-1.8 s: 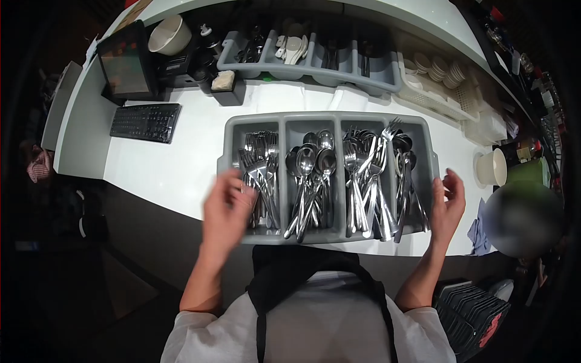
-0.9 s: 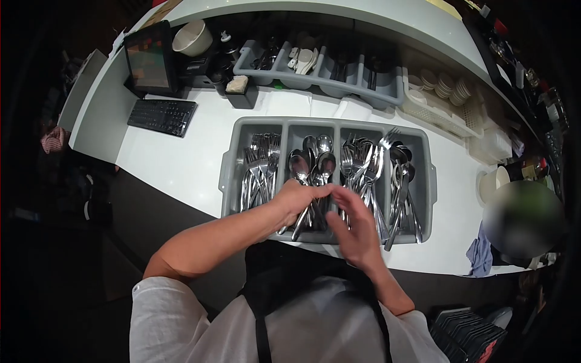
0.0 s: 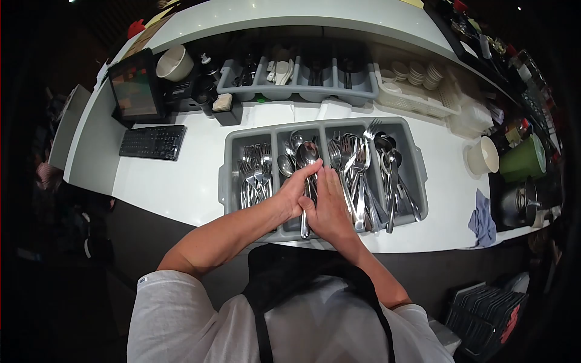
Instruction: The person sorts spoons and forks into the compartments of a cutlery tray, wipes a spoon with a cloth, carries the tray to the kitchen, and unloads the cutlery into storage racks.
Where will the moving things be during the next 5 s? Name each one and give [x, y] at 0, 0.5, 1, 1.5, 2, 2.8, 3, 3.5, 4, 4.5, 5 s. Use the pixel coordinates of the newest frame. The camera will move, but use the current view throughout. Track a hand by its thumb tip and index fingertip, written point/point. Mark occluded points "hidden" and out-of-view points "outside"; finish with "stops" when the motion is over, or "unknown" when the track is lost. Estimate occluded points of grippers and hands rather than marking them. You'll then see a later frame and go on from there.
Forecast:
bunch of metal spoons: [306, 180] [298, 178] [300, 172] [307, 171] [308, 170] [322, 116] [348, 77] [350, 76] [351, 80] [356, 71] [353, 69]
left hand: [317, 161]/[325, 174] [310, 158]/[321, 172] [310, 166]/[319, 173] [312, 168]/[322, 172] [314, 171]/[323, 174] [328, 116]/[336, 119] [360, 71]/[365, 78] [359, 61]/[361, 64] [359, 63]/[359, 67] [360, 65]/[362, 69] [350, 79]/[346, 79]
right hand: [299, 199]/[325, 169] [289, 201]/[313, 168] [287, 207]/[310, 171] [299, 205]/[316, 172] [303, 194]/[322, 171] [323, 144]/[345, 112] [350, 81]/[367, 72] [360, 61]/[362, 63] [362, 62]/[353, 69] [354, 83]/[357, 73] [365, 86]/[366, 85]

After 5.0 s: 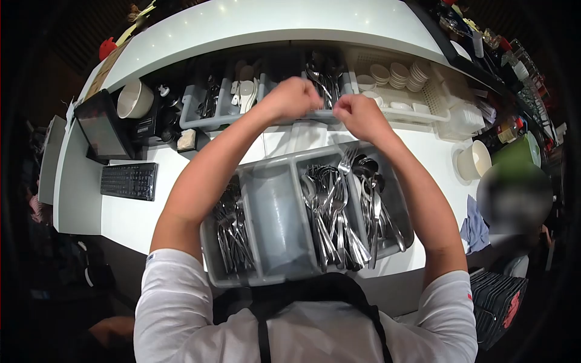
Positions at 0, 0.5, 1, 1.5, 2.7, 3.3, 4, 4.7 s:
bunch of metal forks: [232, 231] [232, 231] [232, 231] [232, 231] [231, 233] [215, 227] [273, 92] [281, 88]
left hand: [319, 105]/[314, 105] [287, 174]/[286, 167] [202, 178]/[185, 145] [182, 243]/[171, 226] [243, 213]/[251, 223] [224, 220]/[232, 225] [287, 69]/[288, 75] [289, 66]/[289, 72]
right hand: [336, 112]/[339, 109] [310, 166]/[322, 162] [330, 97]/[335, 99] [322, 87]/[328, 85] [227, 264]/[255, 221] [209, 269]/[219, 230] [262, 93]/[280, 69] [281, 84]/[283, 82]

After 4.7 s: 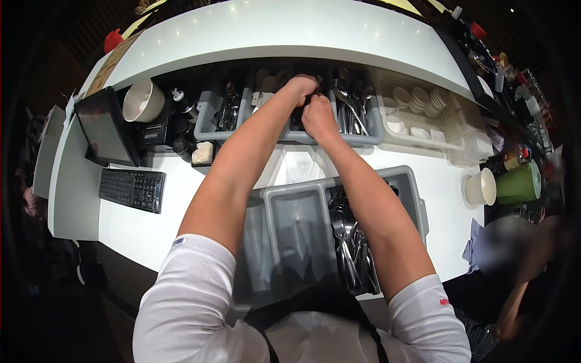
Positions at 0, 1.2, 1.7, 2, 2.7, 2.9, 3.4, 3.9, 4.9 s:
white soup spoon: hidden hidden [389, 212] [408, 218] [368, 206] [395, 209] [269, 94] [267, 108] [267, 108]
white soup spoon: hidden hidden hidden hidden [415, 200] [403, 196] [273, 93] [271, 106] [271, 106]
bunch of round spoons and a knife: [397, 236] [397, 236] [397, 236] [397, 236] [397, 236] [397, 236] [397, 236] [394, 234] [392, 218]
left hand: [318, 83]/[316, 88] [342, 272]/[344, 248] [321, 270]/[317, 246] [396, 242]/[396, 219] [379, 212]/[373, 198] [411, 217]/[408, 196] [278, 106]/[268, 105] [407, 205]/[409, 182] [355, 262]/[357, 232]
right hand: [311, 102]/[312, 100] [386, 242]/[400, 238] [395, 215]/[397, 214] [419, 203]/[413, 208] [425, 194]/[424, 195] [411, 193]/[411, 182] [422, 216]/[424, 210] [395, 251]/[408, 245] [389, 225]/[398, 222]

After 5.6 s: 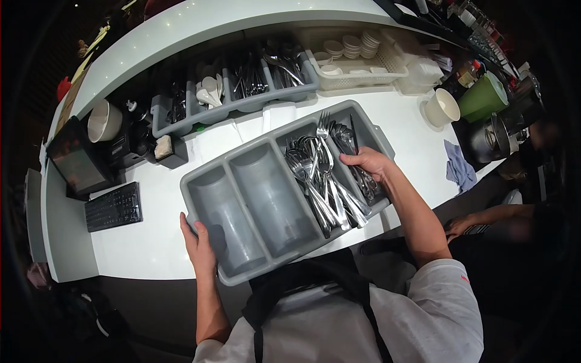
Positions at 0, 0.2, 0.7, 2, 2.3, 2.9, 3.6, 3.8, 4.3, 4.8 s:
bunch of round spoons and a knife: [356, 161] [359, 162] [330, 133] [175, 110] stops
pair of metal forks: hidden hidden hidden hidden hidden [321, 148] [321, 144] [326, 130] [367, 138] [362, 159]
left hand: [197, 220]/[184, 214] [194, 220]/[184, 215] [192, 222]/[181, 217] [148, 242]/[140, 234] [148, 234]/[138, 223] [281, 188]/[273, 168] [317, 104]/[313, 104] [322, 80]/[316, 75] [294, 161]/[288, 150] [290, 153]/[288, 148]
right hand: [340, 155]/[337, 161] [347, 157]/[346, 158] [319, 151]/[318, 143] [169, 95]/[175, 93] [174, 98]/[177, 95] [333, 164]/[340, 155] [321, 115]/[319, 113] [321, 98]/[322, 95] [372, 105]/[369, 106] [352, 134]/[350, 127]

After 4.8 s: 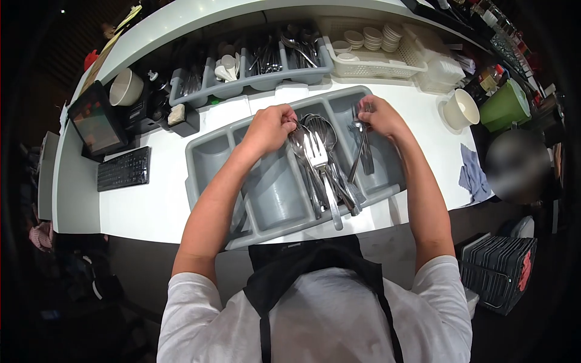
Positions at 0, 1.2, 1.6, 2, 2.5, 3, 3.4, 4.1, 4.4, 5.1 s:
pair of metal forks: [364, 141] [358, 159] stops
pair of metal forks: hidden [313, 148] [301, 131] [303, 79] [367, 148] [358, 157] stops
small metal fork: hidden hidden hidden hidden [329, 133] [347, 104] [358, 143] [334, 166] stops
large metal serving fork: [323, 177] [323, 177] [323, 177] [323, 177] [323, 177] [323, 177] [321, 168] [264, 183] [242, 186] [242, 186]
metal spoon: hidden hidden hidden hidden hidden hidden hidden hidden [285, 161] [226, 192]
left hand: [291, 126]/[290, 122] [289, 118]/[283, 114] [281, 91]/[282, 93] [307, 32]/[304, 33] [326, 121]/[323, 114] [340, 72]/[334, 59] [321, 137]/[308, 124] [271, 152]/[262, 139] [299, 135]/[290, 122] [234, 185]/[235, 181]
right hand: [359, 117]/[358, 110] [326, 117]/[332, 113] [301, 108]/[302, 97] [307, 43]/[304, 36] [362, 115]/[364, 111] [355, 67]/[354, 66] [355, 127]/[359, 120] [297, 141]/[292, 123] [308, 121]/[305, 116] [326, 117]/[327, 107]

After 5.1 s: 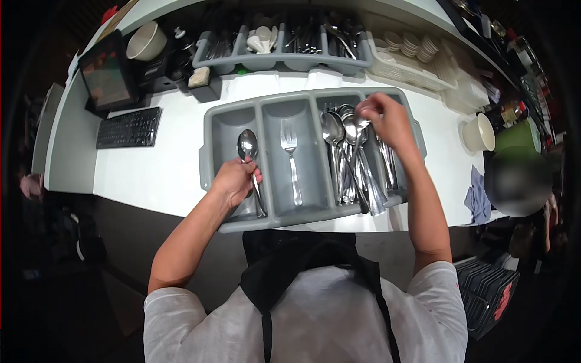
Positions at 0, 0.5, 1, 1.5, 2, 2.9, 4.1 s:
metal spoon: [359, 141] [286, 134] [242, 159] [239, 154] [239, 154] [239, 154] hidden
large metal serving spoon: hidden hidden [336, 145] [337, 122] [328, 132] [328, 132] [448, 212]
blue cloth: [478, 195] [478, 195] [478, 195] [478, 195] [478, 195] [478, 195] [468, 188]
left hand: [253, 162]/[255, 159] [257, 135]/[250, 117] [254, 160]/[237, 145] [350, 107]/[345, 91] [318, 98]/[317, 103] [275, 79]/[285, 80] [463, 199]/[463, 200]
right hand: [364, 112]/[366, 101] [302, 90]/[302, 75] [333, 121]/[331, 103] [340, 80]/[347, 75] [328, 150]/[332, 173] [326, 152]/[327, 177] [469, 189]/[469, 182]

